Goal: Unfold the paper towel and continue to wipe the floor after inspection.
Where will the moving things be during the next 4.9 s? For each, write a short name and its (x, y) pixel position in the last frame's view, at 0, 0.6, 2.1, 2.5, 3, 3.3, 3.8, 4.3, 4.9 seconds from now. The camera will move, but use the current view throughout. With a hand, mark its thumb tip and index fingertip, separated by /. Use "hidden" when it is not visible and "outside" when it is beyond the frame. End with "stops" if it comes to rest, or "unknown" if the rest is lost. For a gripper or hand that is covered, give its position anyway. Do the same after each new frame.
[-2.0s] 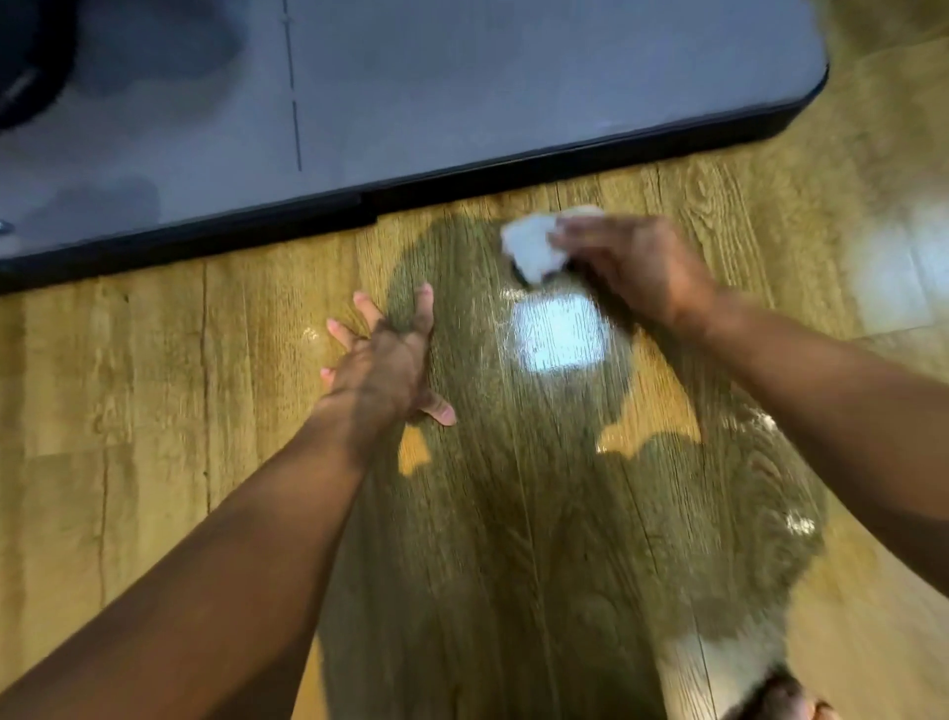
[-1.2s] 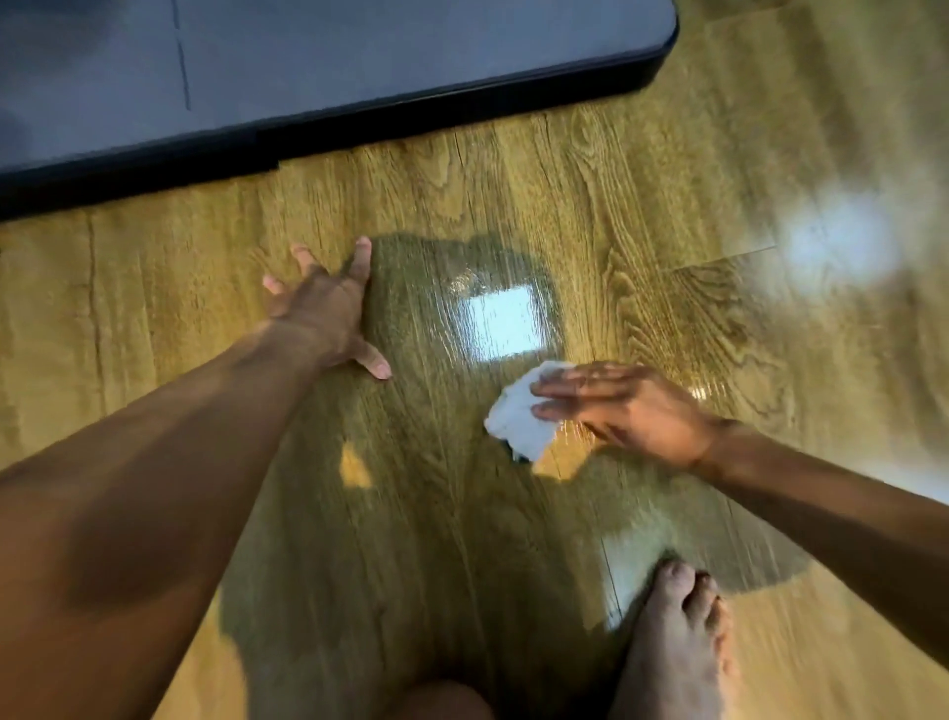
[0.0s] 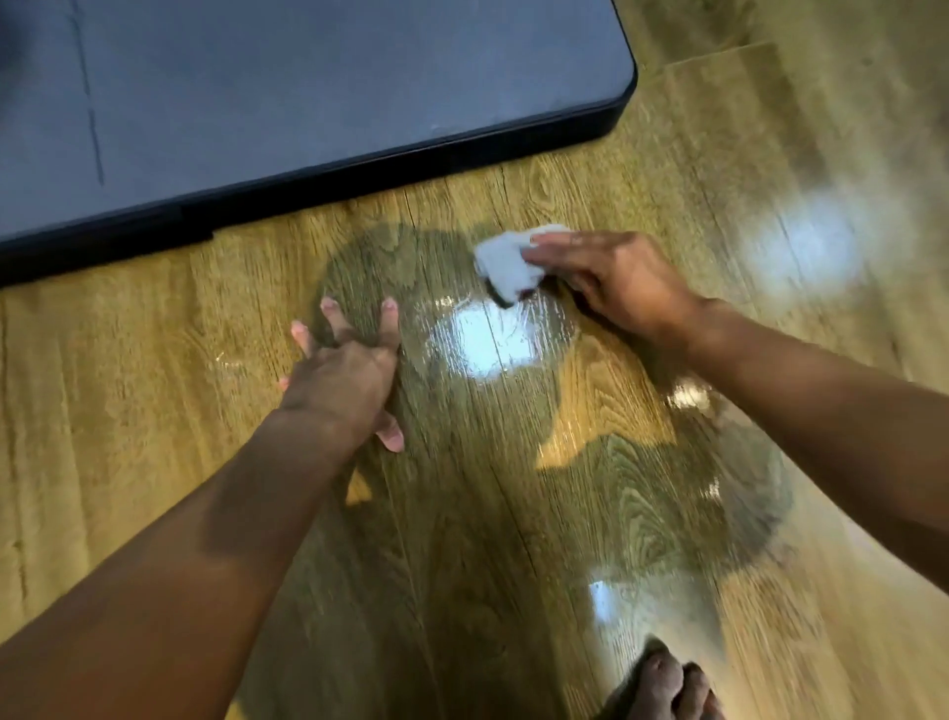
white paper towel: (513, 261) (596, 486) (655, 418) (698, 541) (658, 492) (652, 448) (591, 313) (557, 173) (537, 441)
left hand: (400, 442)/(387, 291) (394, 448)/(391, 294) (388, 444)/(386, 302) (388, 444)/(386, 301) (387, 445)/(385, 301) (389, 446)/(386, 303) (391, 445)/(388, 303) (391, 445)/(384, 303) (367, 474)/(335, 342)
right hand: (549, 281)/(520, 256) (648, 513)/(610, 488) (701, 428)/(674, 407) (742, 532)/(717, 514) (671, 483)/(665, 440) (674, 464)/(668, 423) (615, 333)/(600, 297) (577, 185)/(560, 155) (568, 461)/(541, 407)

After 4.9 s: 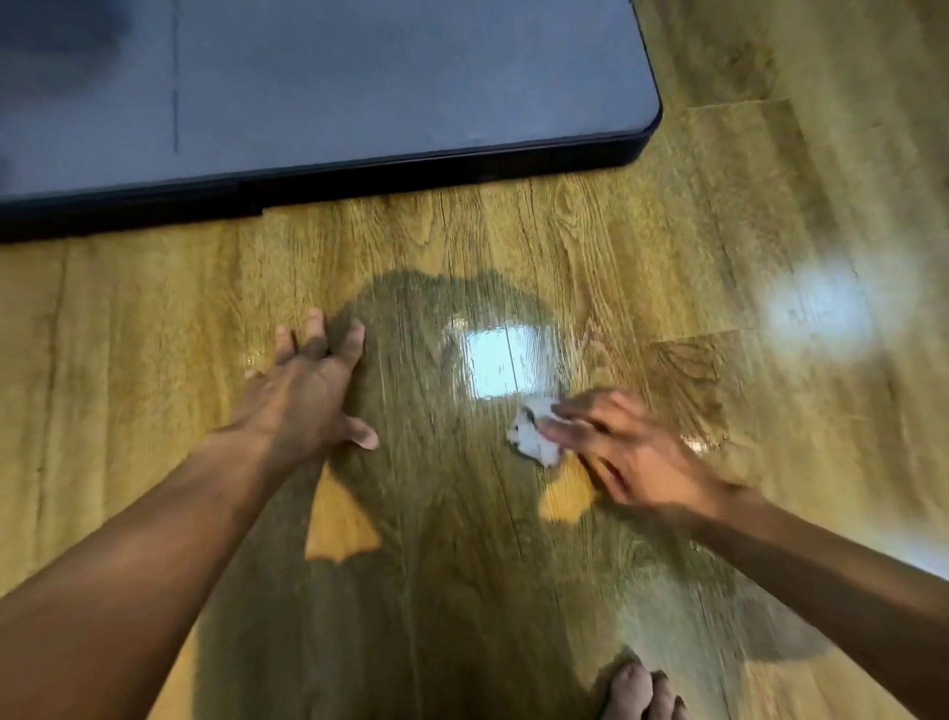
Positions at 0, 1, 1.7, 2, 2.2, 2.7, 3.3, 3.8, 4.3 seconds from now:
white paper towel: (537, 429) (453, 293) (374, 294) (379, 377) (379, 343) (358, 455) (305, 359) (261, 227) (237, 362)
left hand: (372, 446)/(359, 319) (349, 496)/(324, 348) (348, 494)/(322, 348) (276, 500)/(259, 359) (274, 505)/(255, 360) (271, 498)/(251, 359) (282, 504)/(255, 360) (142, 507)/(108, 377) (149, 511)/(110, 377)
right hand: (564, 452)/(544, 397) (487, 301)/(465, 273) (407, 304)/(378, 277) (422, 403)/(382, 377) (419, 365)/(389, 337) (394, 488)/(353, 456) (350, 372)/(321, 347) (288, 235)/(266, 218) (274, 383)/(250, 357)

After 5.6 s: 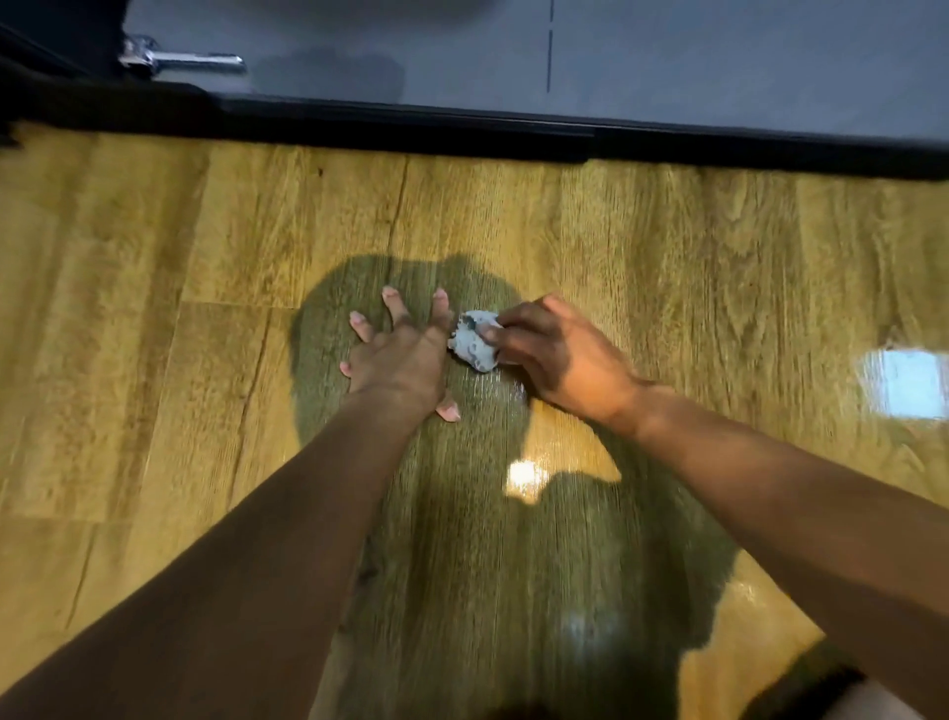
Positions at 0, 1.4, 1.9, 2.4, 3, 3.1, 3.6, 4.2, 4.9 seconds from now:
white paper towel: (476, 340) (445, 314) (379, 441) (324, 378) (351, 165) (307, 209) (239, 418) (201, 405) (173, 174)
left hand: (452, 415)/(439, 284) (371, 433)/(386, 310) (265, 390)/(287, 278) (236, 388)/(251, 260) (242, 387)/(252, 262) (241, 391)/(247, 262) (168, 391)/(184, 276) (134, 404)/(127, 287) (139, 402)/(108, 277)
right hand: (522, 340)/(501, 317) (476, 347)/(457, 322) (411, 462)/(385, 430) (362, 377)/(339, 354) (367, 191)/(364, 163) (328, 239)/(325, 210) (280, 422)/(255, 397) (231, 459)/(189, 427) (191, 197)/(189, 169)

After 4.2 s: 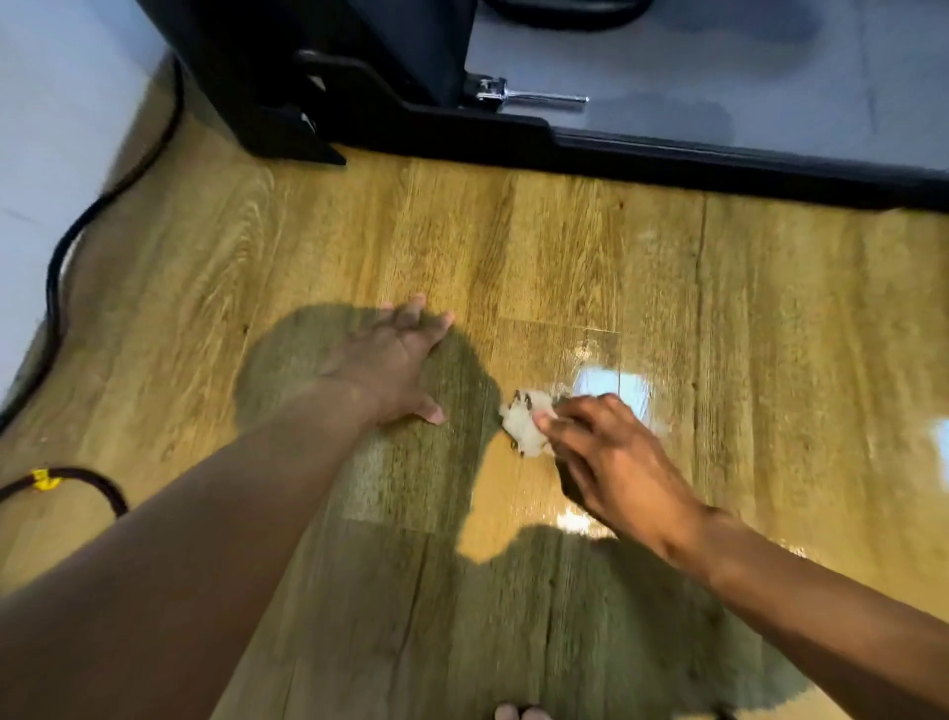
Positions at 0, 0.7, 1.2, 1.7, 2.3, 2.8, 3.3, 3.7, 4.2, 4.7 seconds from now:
white paper towel: (528, 422) (492, 199) (441, 359) (403, 414) (346, 351) (320, 224) (277, 301) (239, 392) (320, 358) (458, 276)
left hand: (441, 416)/(441, 301) (445, 413)/(429, 291) (392, 423)/(366, 314) (329, 446)/(302, 341) (304, 445)/(277, 317) (307, 440)/(272, 315) (249, 422)/(213, 335) (206, 429)/(204, 364) (314, 411)/(311, 348) (449, 279)/(437, 250)
right hand: (555, 479)/(525, 443) (508, 221)/(504, 196) (483, 378)/(454, 353) (446, 414)/(409, 396) (385, 357)/(364, 345) (354, 222)/(325, 207) (321, 317)/(287, 295) (284, 399)/(240, 373) (360, 376)/(332, 355) (478, 240)/(473, 248)

